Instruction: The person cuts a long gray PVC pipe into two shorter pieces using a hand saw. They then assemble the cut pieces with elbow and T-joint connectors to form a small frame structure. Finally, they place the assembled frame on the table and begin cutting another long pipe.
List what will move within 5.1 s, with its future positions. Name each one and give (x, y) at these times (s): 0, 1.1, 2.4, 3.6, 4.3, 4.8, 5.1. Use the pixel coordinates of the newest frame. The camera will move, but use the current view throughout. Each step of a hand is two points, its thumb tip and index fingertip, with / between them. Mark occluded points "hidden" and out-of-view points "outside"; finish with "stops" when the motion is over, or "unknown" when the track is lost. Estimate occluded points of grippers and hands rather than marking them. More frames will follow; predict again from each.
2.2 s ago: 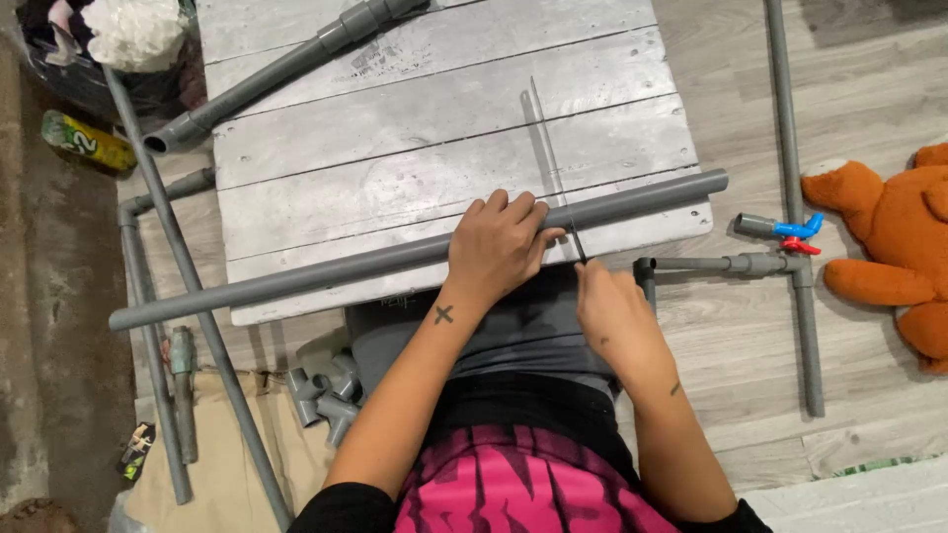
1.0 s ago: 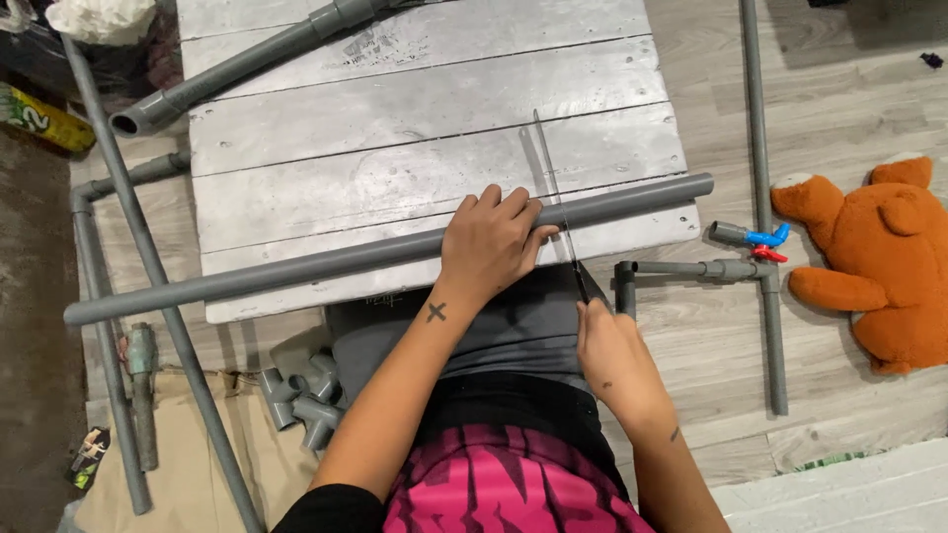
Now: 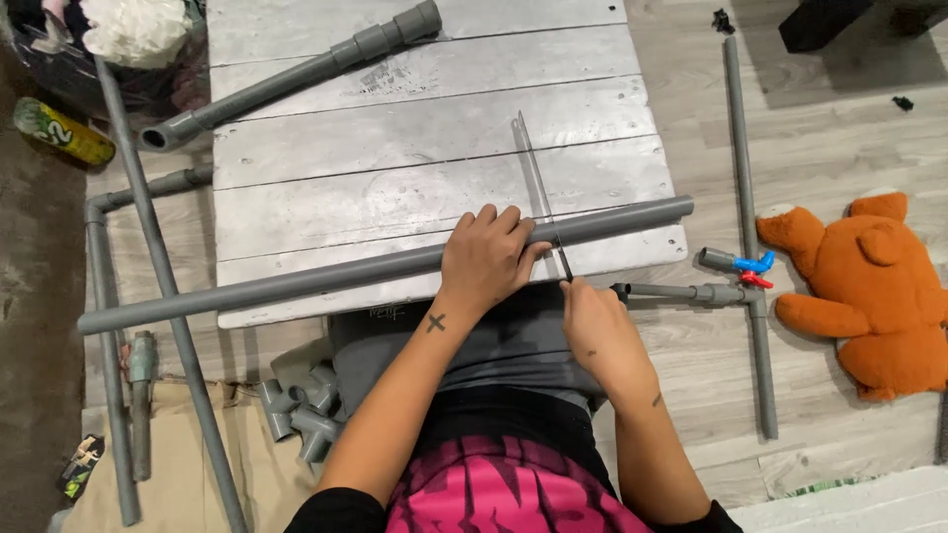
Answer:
long gray PVC pipe: (326, 280) (254, 280) (194, 249) (227, 245) (258, 255) (254, 271) (255, 275)
short gray PVC pipe piece: hidden hidden hidden (543, 203) (520, 214) (500, 224) (480, 228)
hand saw with black handle: (548, 215) (537, 196) (514, 175) (530, 190) stops
left hand: (543, 242)/(527, 224) (354, 142)/(350, 136) (416, 218)/(408, 205) (417, 165)/(399, 203) (402, 175)/(397, 218) (402, 186)/(401, 233) (404, 199)/(404, 236)
right hand: (565, 280)/(574, 315) (588, 228)/(599, 230) (544, 206)/(556, 194) (532, 170)/(537, 210) (508, 174)/(509, 222) (473, 182)/(482, 229) (442, 189)/(453, 240)

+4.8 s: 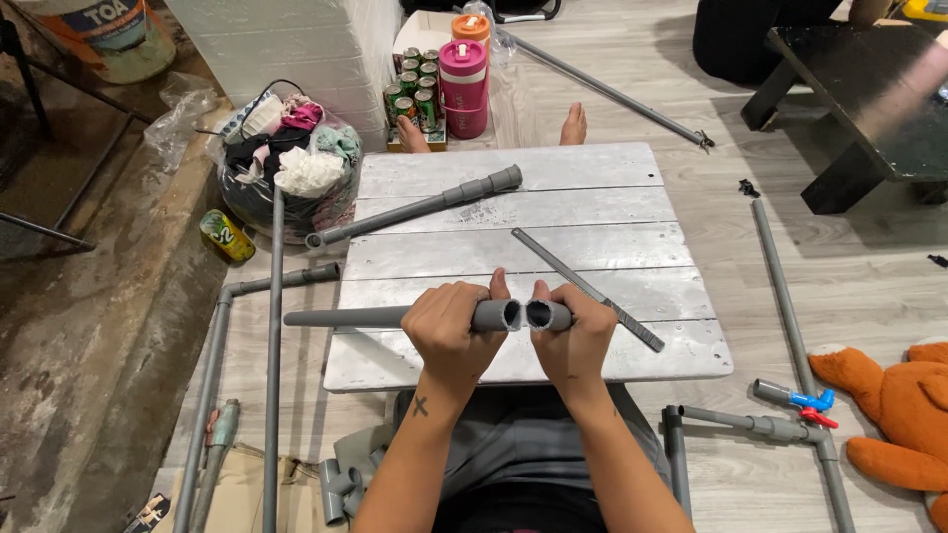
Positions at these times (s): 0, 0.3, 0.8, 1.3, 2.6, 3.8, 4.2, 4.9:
long gray PVC pipe: (388, 317) (390, 318) (393, 316) (395, 317) (298, 281) (386, 334) (383, 326) (319, 242)
short gray PVC pipe piece: (560, 317) (544, 317) (549, 312) (550, 315) (614, 342) (497, 376) (494, 402) (513, 437)
left hand: (498, 272)/(491, 306) (499, 280)/(494, 306) (503, 316)/(509, 298) (508, 327)/(516, 296) (480, 311)/(511, 305) (483, 344)/(490, 325) (482, 333)/(488, 335) (459, 302)/(452, 323)
right hand: (541, 283)/(545, 319) (519, 285)/(522, 324) (494, 304)/(501, 322) (474, 319)/(483, 313) (604, 337)/(592, 329) (446, 372)/(482, 401) (451, 429)/(492, 455) (490, 453)/(479, 457)

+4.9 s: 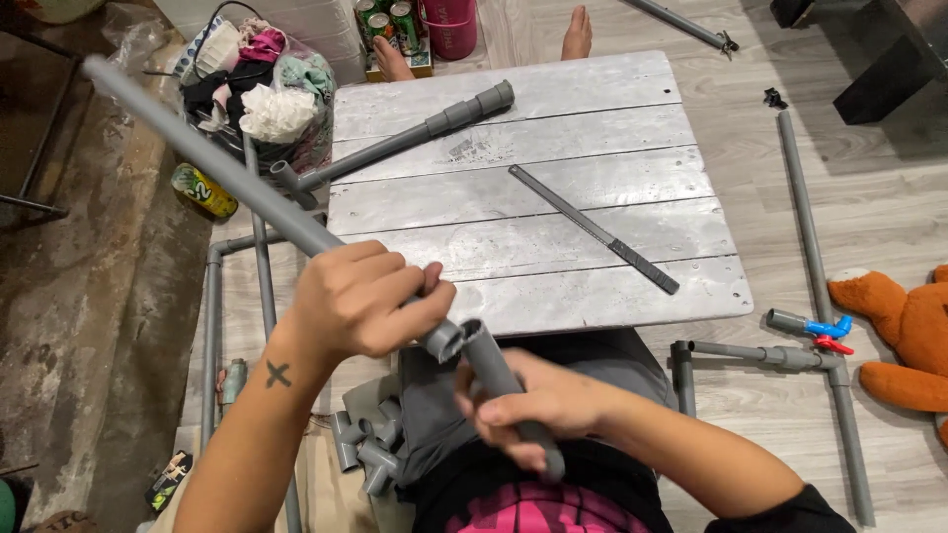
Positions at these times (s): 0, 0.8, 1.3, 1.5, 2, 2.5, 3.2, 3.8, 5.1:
long gray PVC pipe: (267, 203) (326, 218) (342, 271) (371, 288) (414, 241) (416, 261) (404, 264) stops
short gray PVC pipe piece: (511, 397) (557, 400) (611, 342) (643, 312) (608, 258) (614, 258) (592, 273) (592, 273) (618, 268)
left hand: (440, 261)/(434, 285) (468, 268)/(464, 289) (450, 263)/(463, 268) (505, 304)/(490, 285) (580, 300)/(542, 277) (550, 297)/(549, 271) (523, 300)/(539, 289) (586, 369)/(575, 304) (302, 411)/(288, 399)
right hand: (487, 419)/(477, 418) (595, 425)/(587, 457) (626, 350)/(592, 360) (642, 337)/(658, 309) (619, 281)/(621, 251) (642, 294)/(654, 263) (612, 373)/(606, 332) (619, 310)/(537, 275) (638, 297)/(641, 273)

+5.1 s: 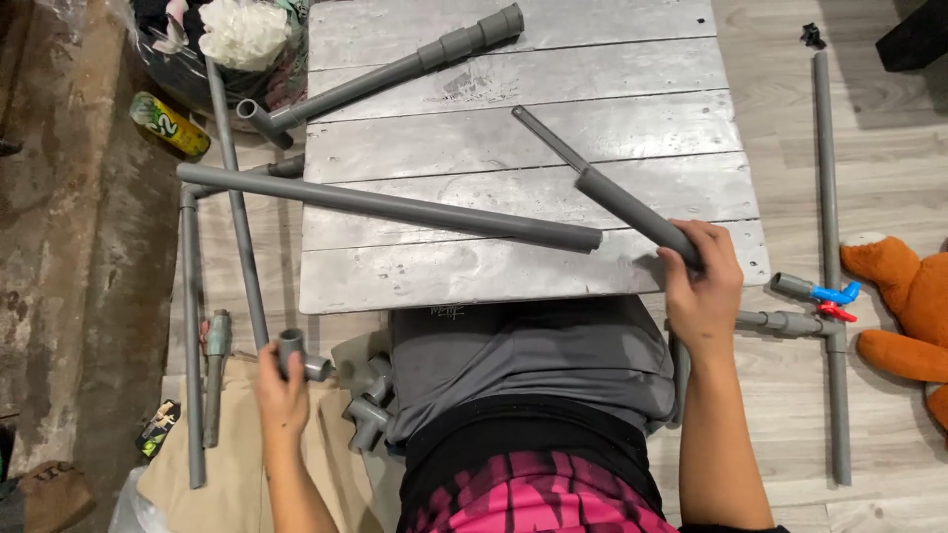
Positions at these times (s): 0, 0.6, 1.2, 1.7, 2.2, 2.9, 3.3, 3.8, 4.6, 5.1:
short gray PVC pipe piece: (644, 219) (545, 329) (539, 330) (541, 342) (544, 338) (543, 340) (541, 344) (539, 348) (530, 353) (527, 353)
gray PVC T-joint: (299, 360) (412, 304) (413, 302) (420, 308) (427, 304) (428, 309) (429, 309) (425, 315) (415, 330) (407, 323)
left hand: (298, 357)/(283, 344) (426, 305)/(407, 270) (475, 327)/(412, 267) (479, 334)/(413, 268) (479, 334)/(420, 270) (479, 346)/(434, 287) (476, 347)/(440, 297) (473, 346)/(436, 298) (471, 360)/(424, 315) (462, 356)/(416, 307)
right hand: (663, 253)/(671, 226) (585, 346)/(580, 316) (591, 342)/(578, 319) (594, 338)/(568, 331) (594, 340)/(562, 331) (582, 343)/(551, 323) (573, 354)/(542, 328) (570, 361)/(538, 331) (562, 375)/(524, 338) (567, 364)/(514, 341)

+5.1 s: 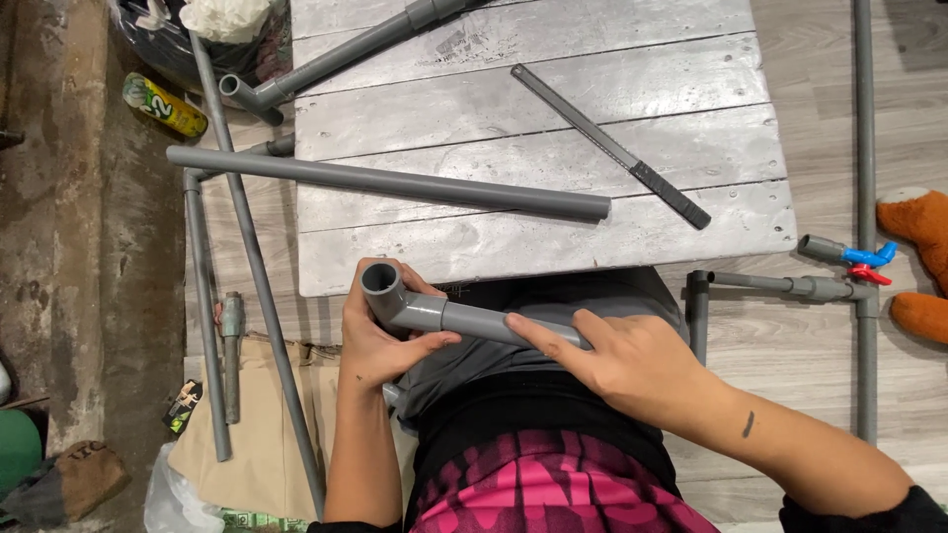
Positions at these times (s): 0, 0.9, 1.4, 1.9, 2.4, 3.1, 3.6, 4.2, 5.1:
short gray PVC pipe piece: (521, 329) (534, 319) (532, 325) (533, 346) (539, 332) (498, 347) (698, 345) (839, 248) (709, 285)
gray PVC T-joint: (397, 299) (423, 288) (420, 290) (426, 303) (427, 308) (456, 277) (526, 267) (696, 320) (581, 334)
left hand: (457, 331)/(406, 282) (472, 324)/(433, 273) (472, 325)/(435, 272) (483, 360)/(436, 284) (447, 306)/(444, 308) (468, 279)/(445, 282) (534, 242)/(538, 228) (497, 300)/(513, 326) (562, 329)/(558, 298)
right hand: (565, 339)/(508, 316) (577, 324)/(517, 309) (563, 341)/(517, 310) (563, 374)/(522, 324) (550, 339)/(554, 324) (472, 374)/(504, 383) (587, 337)/(608, 267) (806, 232)/(811, 286) (635, 283)/(646, 306)

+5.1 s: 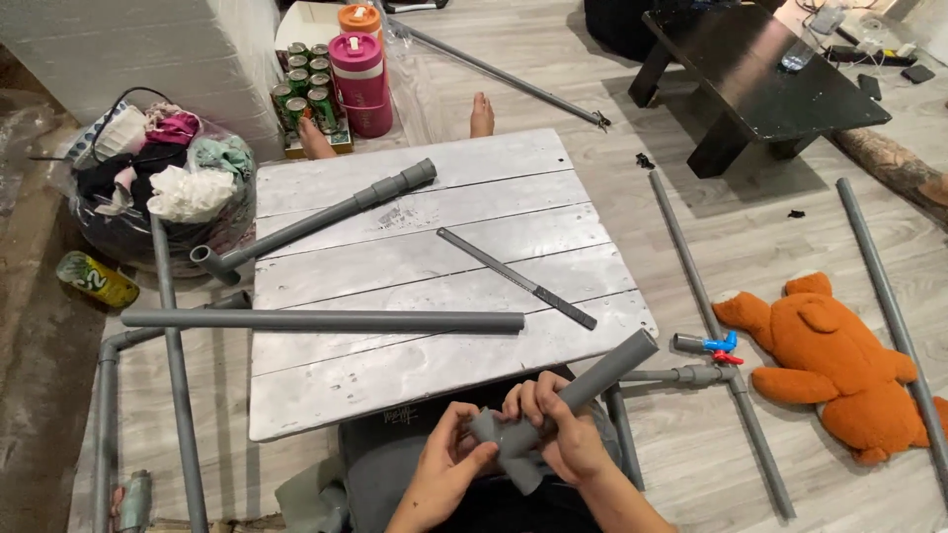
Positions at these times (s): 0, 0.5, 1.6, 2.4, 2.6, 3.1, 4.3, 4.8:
short gray PVC pipe piece: (590, 385) (486, 421) hidden hidden hidden hidden (544, 386) (548, 345)
gray PVC T-joint: (508, 449) (413, 428) (530, 444) (515, 443) (479, 450) (477, 422) (616, 310) (659, 317)
gray PVC T-joint: hidden hidden hidden hidden hidden hidden (447, 465) (430, 345)
left hand: (493, 450)/(486, 423) (427, 441)/(415, 400) (336, 527)/(303, 518) (345, 518)/(328, 493) (337, 494)/(320, 476) (348, 532)/(349, 487) (449, 491)/(408, 444) (393, 350)/(407, 339)
right hand: (539, 393)/(551, 411) (523, 431)/(514, 403) (490, 458)/(497, 462) (479, 454)/(505, 466) (474, 465)/(489, 465) (481, 451)/(477, 459) (576, 361)/(562, 351) (592, 341)/(586, 331)

